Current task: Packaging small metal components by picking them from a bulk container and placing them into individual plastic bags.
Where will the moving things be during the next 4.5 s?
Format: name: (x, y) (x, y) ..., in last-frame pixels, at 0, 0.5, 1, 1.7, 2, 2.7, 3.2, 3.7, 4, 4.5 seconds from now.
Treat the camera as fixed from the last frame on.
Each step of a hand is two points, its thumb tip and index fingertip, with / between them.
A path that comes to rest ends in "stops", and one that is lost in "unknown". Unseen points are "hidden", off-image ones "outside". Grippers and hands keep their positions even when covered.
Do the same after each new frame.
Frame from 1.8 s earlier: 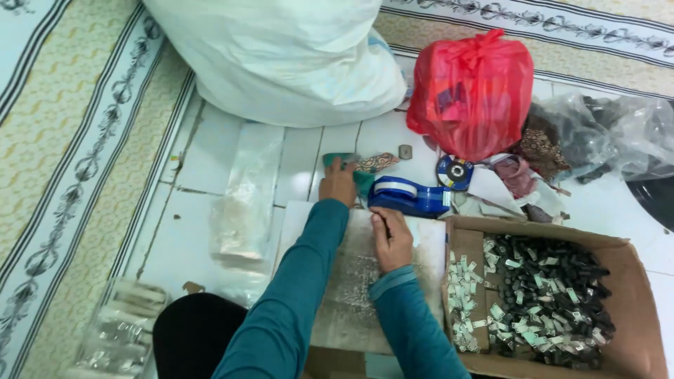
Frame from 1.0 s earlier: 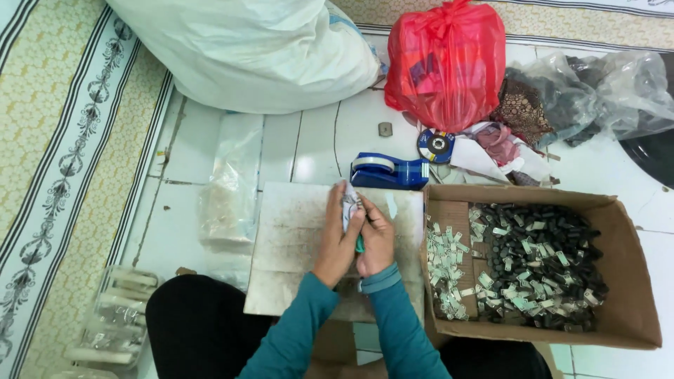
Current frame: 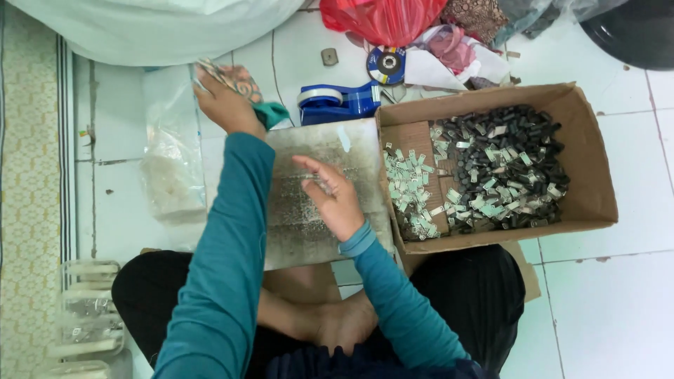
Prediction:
teal and patterned cloth rag: (242, 93) (271, 79) stops
bunch of small metal tabs: hidden hidden hidden (416, 183) (424, 183) (426, 181) (431, 182) (429, 180) (412, 181) (312, 189)
left hand: (196, 75)/(198, 67) (321, 80)/(313, 57) (403, 190)/(401, 178) (418, 184)/(427, 177) (427, 180)/(433, 169) (429, 181)/(437, 167) (433, 183)/(436, 163) (432, 174)/(436, 164) (406, 177)/(412, 166) (280, 184)/(286, 166)
right hand: (305, 182)/(296, 158) (450, 166)/(442, 156) (419, 192)/(420, 176) (425, 192)/(424, 184) (442, 189)/(441, 178) (445, 191)/(444, 175) (445, 188)/(448, 168) (448, 188)/(449, 167) (429, 187)/(426, 168) (329, 185)/(315, 171)

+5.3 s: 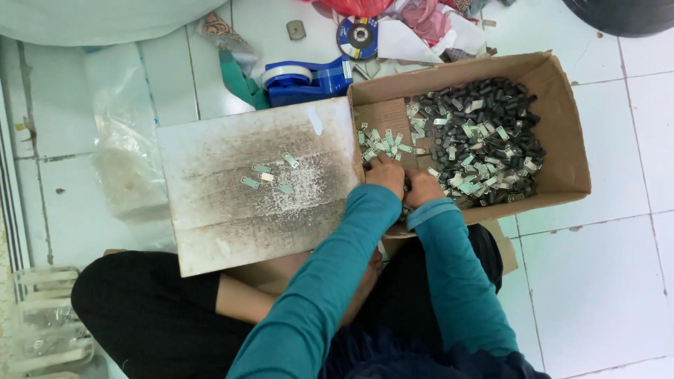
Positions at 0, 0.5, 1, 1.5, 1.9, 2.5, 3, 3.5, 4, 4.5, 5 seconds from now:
bunch of small metal tabs: hidden hidden (408, 162) (411, 160) (413, 161) (414, 167) (415, 164) (415, 164) (404, 168) (403, 170) (322, 165)
left hand: (393, 180)/(390, 168) (392, 168)/(394, 170) (402, 166)/(404, 154) (404, 162)/(404, 150) (408, 160)/(405, 147) (408, 168)/(411, 157) (408, 165)/(413, 151) (407, 163)/(413, 150) (394, 170)/(403, 161) (393, 171)/(404, 164) (300, 174)/(309, 160)
right hand: (404, 190)/(403, 174) (412, 182)/(402, 175) (420, 175)/(416, 160) (421, 174)/(421, 154) (422, 169)/(422, 150) (417, 167)/(416, 154) (422, 160)/(421, 154) (421, 161)/(417, 155) (403, 178)/(404, 171) (401, 179)/(403, 175) (352, 166)/(354, 159)

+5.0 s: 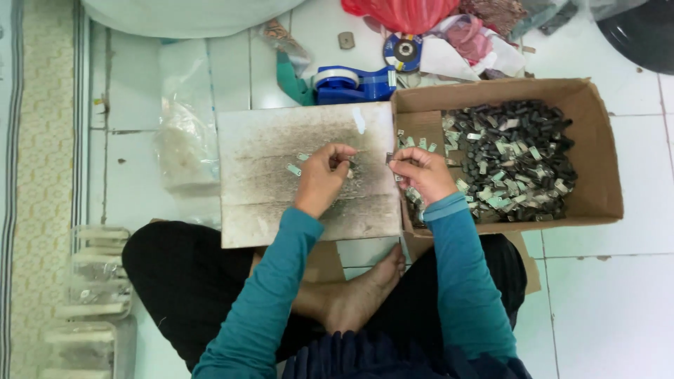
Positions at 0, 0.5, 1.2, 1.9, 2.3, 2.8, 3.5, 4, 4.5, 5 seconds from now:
bunch of small metal tabs: (363, 160) (327, 157) hidden hidden hidden hidden hidden hidden hidden hidden
bunch of small metal tabs: hidden hidden hidden (445, 173) (449, 165) (451, 166) (448, 162) (448, 163) (410, 163) (318, 158)
left hand: (343, 166)/(352, 154) (311, 151)/(321, 143) (423, 185)/(415, 180) (441, 163)/(442, 164) (449, 156)/(449, 151) (450, 154)/(451, 148) (446, 153)/(447, 147) (446, 155)/(447, 148) (400, 157)/(401, 149) (305, 158)/(311, 147)
right hand: (390, 165)/(393, 159) (352, 154)/(347, 150) (436, 185)/(432, 177) (452, 175)/(450, 170) (467, 172)/(464, 165) (464, 172)/(461, 164) (440, 181)/(437, 175) (426, 190)/(431, 189) (425, 171)/(428, 167) (331, 167)/(327, 151)

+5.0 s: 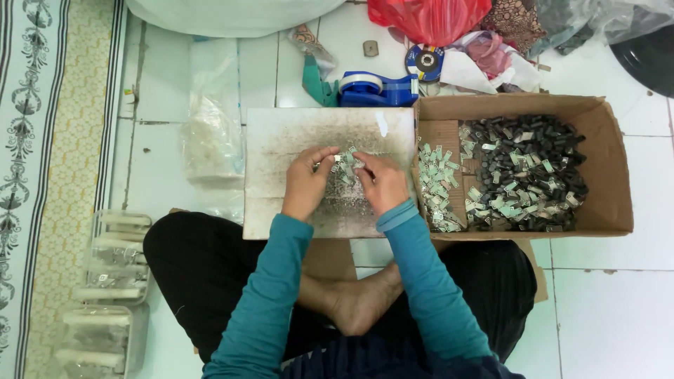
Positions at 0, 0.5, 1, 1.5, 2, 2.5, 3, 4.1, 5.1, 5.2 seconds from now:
bunch of small metal tabs: hidden hidden hidden (454, 181) (459, 169) (459, 174) (460, 168) (459, 169) (387, 171) (373, 170)
left hand: (333, 158)/(339, 148) (438, 177)/(449, 172) (429, 195)/(428, 202) (453, 172)/(452, 175) (462, 169)/(460, 156) (456, 171)/(459, 165) (455, 169)/(462, 160) (451, 167)/(455, 153) (382, 177)/(381, 160) (360, 173)/(361, 157)
right hand: (354, 168)/(352, 152) (455, 184)/(452, 177) (443, 195)/(443, 185) (446, 192)/(446, 182) (463, 177)/(466, 167) (466, 178)/(469, 160) (474, 168)/(474, 160) (467, 181)/(474, 171) (404, 178)/(414, 158) (383, 170)/(388, 151)

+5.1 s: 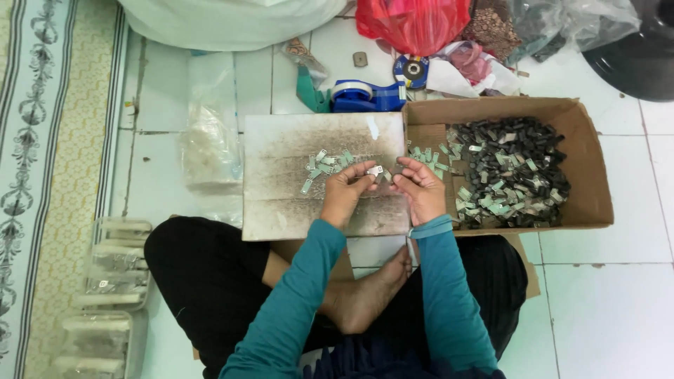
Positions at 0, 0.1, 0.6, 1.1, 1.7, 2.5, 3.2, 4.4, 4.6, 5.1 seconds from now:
bunch of small metal tabs: (378, 172) (364, 171) (338, 162) hidden hidden hidden hidden hidden hidden hidden
small clear plastic bag: hidden hidden hidden hidden hidden hidden hidden (197, 153) (202, 151) (166, 156)
left hand: (374, 177)/(372, 162) (352, 174)/(353, 159) (314, 162)/(320, 146) (431, 181)/(444, 176) (425, 186)/(423, 188) (397, 180)/(411, 169) (303, 194)/(301, 190) (193, 177)/(182, 180) (194, 177)/(194, 180) (147, 179)/(154, 176)
right hand: (395, 178)/(403, 159) (374, 171)/(378, 153) (365, 160)/(358, 147) (449, 188)/(446, 182) (429, 196)/(432, 182) (429, 175)/(428, 170) (339, 160)/(325, 147) (213, 204)/(208, 204) stops

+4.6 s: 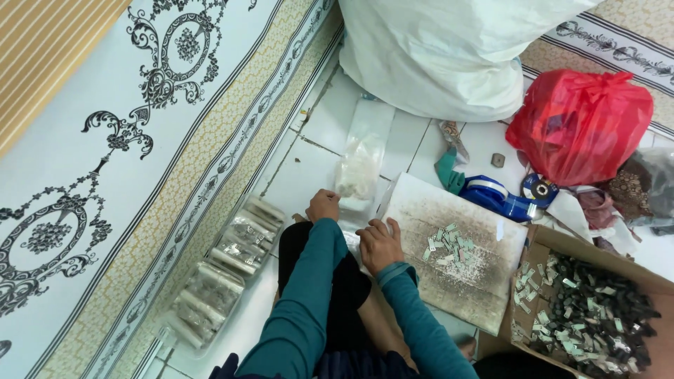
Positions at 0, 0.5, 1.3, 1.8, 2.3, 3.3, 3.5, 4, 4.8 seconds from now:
small clear plastic bag: (353, 180) (343, 182) (359, 203) (393, 283) (456, 278) (436, 251) (440, 253) (435, 255) (446, 263)
small metal tab: hidden hidden hidden hidden hidden hidden (440, 243) (459, 254) hidden
left hand: (337, 196)/(333, 198) (323, 193)/(325, 191) (345, 213)/(324, 197) (403, 273)/(408, 257) (438, 279)/(456, 292) (420, 242)/(433, 233) (414, 244)/(430, 225) (422, 252)/(436, 242) (422, 255)/(446, 235)
right hand: (361, 235)/(357, 234) (359, 237)/(356, 236) (405, 248)/(399, 249) (392, 282)/(398, 282) (462, 261)/(463, 266) (455, 245)/(457, 239) (441, 246)/(439, 235) (466, 254)/(468, 249) (438, 257)/(442, 253)

